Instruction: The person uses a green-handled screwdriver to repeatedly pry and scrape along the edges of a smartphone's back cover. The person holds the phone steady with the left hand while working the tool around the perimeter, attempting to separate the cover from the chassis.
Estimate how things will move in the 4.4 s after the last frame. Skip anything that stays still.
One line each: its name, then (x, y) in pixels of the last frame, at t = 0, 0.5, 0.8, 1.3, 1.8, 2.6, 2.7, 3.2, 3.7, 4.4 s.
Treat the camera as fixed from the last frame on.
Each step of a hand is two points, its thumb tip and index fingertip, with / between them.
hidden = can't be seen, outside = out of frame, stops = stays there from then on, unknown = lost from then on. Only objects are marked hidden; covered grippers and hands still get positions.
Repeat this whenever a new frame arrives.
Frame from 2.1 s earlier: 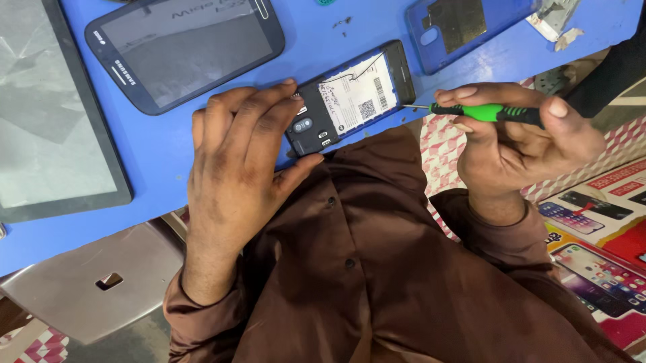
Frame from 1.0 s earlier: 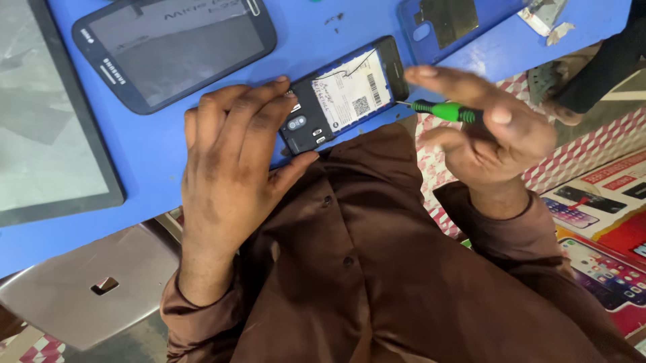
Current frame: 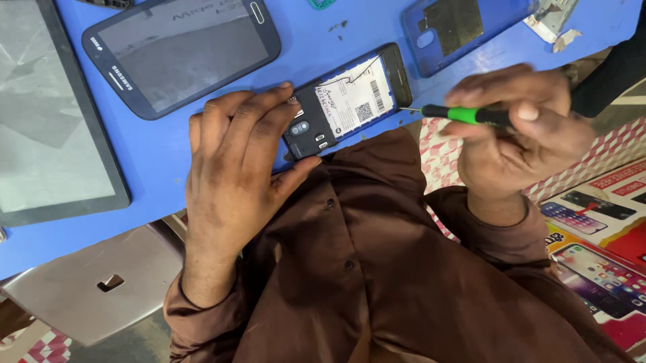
green and black screwdriver: (463, 115) (468, 106) (464, 109) (470, 106) (470, 106) (507, 102) (536, 92) (525, 35) (515, 33) (508, 28)
black smartphone with exposed white label: (343, 102) (344, 105) (343, 104) (344, 103) (346, 101) (348, 99) (349, 97) (353, 97) (357, 94) (363, 89)
left hand: (314, 164)/(291, 106) (315, 164)/(291, 109) (311, 164)/(290, 109) (315, 169)/(291, 109) (387, 135)/(388, 105) (391, 106)/(393, 108) (386, 104)/(391, 107) (407, 99)/(401, 100) (416, 88)/(410, 82) (328, 8)/(335, 8)
right hand: (465, 116)/(542, 88) (460, 118)/(526, 90) (468, 111)/(539, 80) (465, 117)/(532, 89) (443, 125)/(535, 91) (494, 105)/(603, 77) (515, 92)/(643, 59) (511, 45)/outside (506, 43)/outside (496, 41)/outside

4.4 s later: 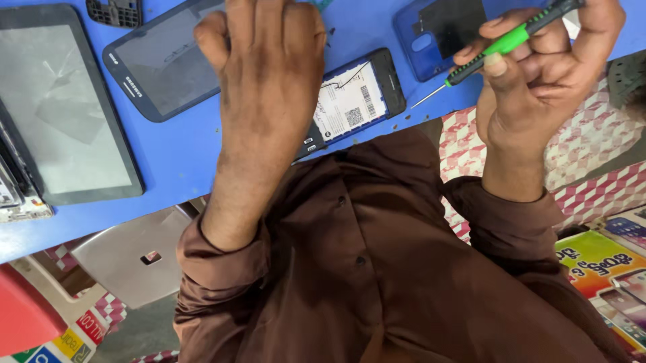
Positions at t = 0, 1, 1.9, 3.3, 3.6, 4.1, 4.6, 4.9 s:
green and black screwdriver: (507, 41) (503, 51) (485, 112) (457, 83) (502, 106) (399, 141) (385, 147) (367, 159)
black smartphone with exposed white label: (337, 107) (337, 107) (325, 114) (319, 115) (326, 101) (335, 96) stops
left hand: (300, 31)/(303, 32) (307, 48)/(305, 46) (295, 167)/(253, 117) (290, 174)/(243, 121) (301, 173)/(251, 111) (303, 170)/(257, 112) stops
right hand: (489, 56)/outside (491, 67)/(578, 5) (470, 108)/(578, 97) (447, 85)/(534, 76) (483, 104)/(601, 103) (391, 146)/(454, 130) (383, 148)/(429, 141) (370, 156)/(403, 152)

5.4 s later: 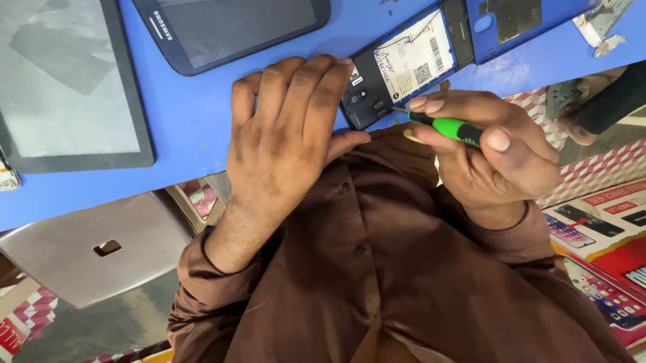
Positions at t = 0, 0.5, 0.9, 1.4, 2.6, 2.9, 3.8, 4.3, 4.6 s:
green and black screwdriver: (449, 127) (448, 115) (447, 119) (451, 117) (462, 97) (459, 103) (465, 115) (470, 111) (473, 100)
left hand: (356, 142)/(334, 70) (357, 144)/(331, 72) (356, 144)/(330, 73) (354, 141)/(331, 72) (359, 138)/(333, 73) (356, 141)/(333, 72) (357, 141)/(334, 83) (356, 141)/(336, 84) (373, 140)/(370, 103)
right hand: (433, 123)/(480, 114) (420, 132)/(486, 98) (434, 144)/(489, 117) (438, 142)/(482, 116) (438, 139)/(506, 82) (461, 121)/(517, 84) (442, 162)/(516, 129) (450, 128)/(533, 97) (458, 121)/(544, 77)

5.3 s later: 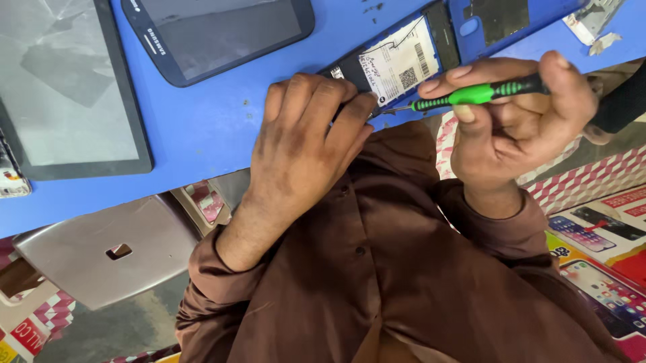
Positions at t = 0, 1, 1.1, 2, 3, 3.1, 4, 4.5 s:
green and black screwdriver: (471, 95) (435, 121) (433, 120) (522, 40) (435, 107) (435, 110) (421, 132) (394, 145)
black smartphone with exposed white label: (390, 68) (386, 69) (386, 70) (385, 68) (382, 68) (382, 69) (382, 70) (378, 73)
left hand: (367, 129)/(366, 103) (366, 134)/(364, 94) (365, 134)/(363, 95) (364, 119)/(367, 101) (347, 145)/(336, 68) stops
right hand: (464, 103)/(558, 61) (419, 138)/(484, 117) (413, 138)/(474, 118) (505, 56)/(602, 0) (427, 117)/(513, 70) (427, 121)/(513, 80) (398, 132)/(454, 122) (399, 127)/(420, 135)

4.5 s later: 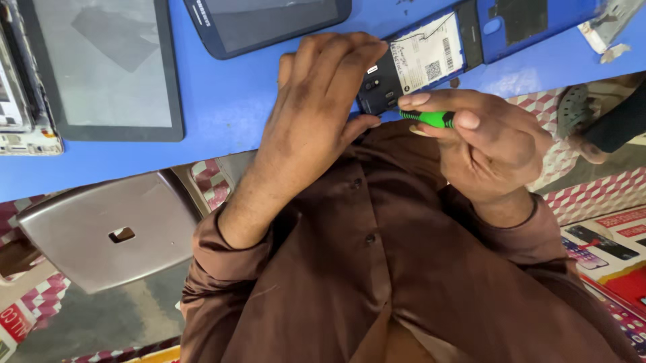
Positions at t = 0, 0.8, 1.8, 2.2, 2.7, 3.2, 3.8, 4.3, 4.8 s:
green and black screwdriver: (434, 119) (442, 109) (441, 113) (445, 103) (452, 101) (518, 72) (584, 17) (588, 6) (574, 14)
black smartphone with exposed white label: (416, 56) (417, 52) (419, 49) (418, 52) (419, 54) (419, 53) (420, 50) (428, 46) (428, 46)
left hand: (376, 127)/(381, 45) (375, 126)/(380, 41) (375, 124)/(380, 37) (376, 125)/(380, 39) (377, 125)/(382, 64) (381, 121)/(379, 93) (379, 106)/(375, 108) (390, 25)/(389, 18) outside
right hand: (436, 107)/(468, 103) (424, 129)/(468, 95) (433, 136)/(452, 117) (452, 128)/(481, 91) (447, 125)/(496, 79) (516, 79)/(598, 39) (586, 16)/(588, 5) (595, 4)/outside (582, 14)/outside

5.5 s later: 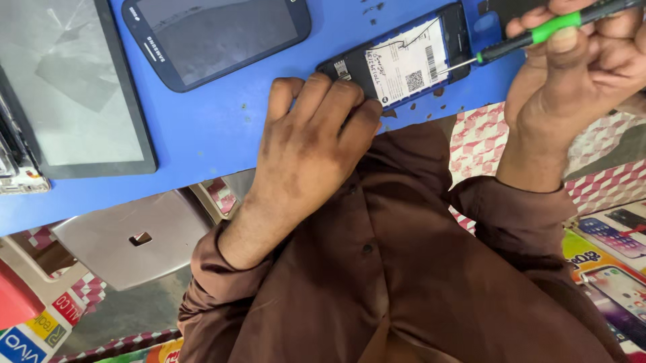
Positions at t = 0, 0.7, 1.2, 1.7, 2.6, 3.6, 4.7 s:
green and black screwdriver: (555, 27) (475, 121) (461, 131) (461, 132) (454, 134) (453, 129) (572, 56)
left hand: (367, 121)/(371, 107) (367, 114)/(364, 110) (366, 114)/(351, 123) (364, 113)/(349, 123) (364, 114)/(352, 119) (363, 113)/(351, 119) (370, 120)/(360, 117)
right hand: (562, 23)/(567, 10) (505, 148)/(558, 106) (474, 154)/(529, 133) (469, 145)/(531, 129) (464, 154)/(516, 130) (463, 140)/(520, 127) (578, 52)/outside

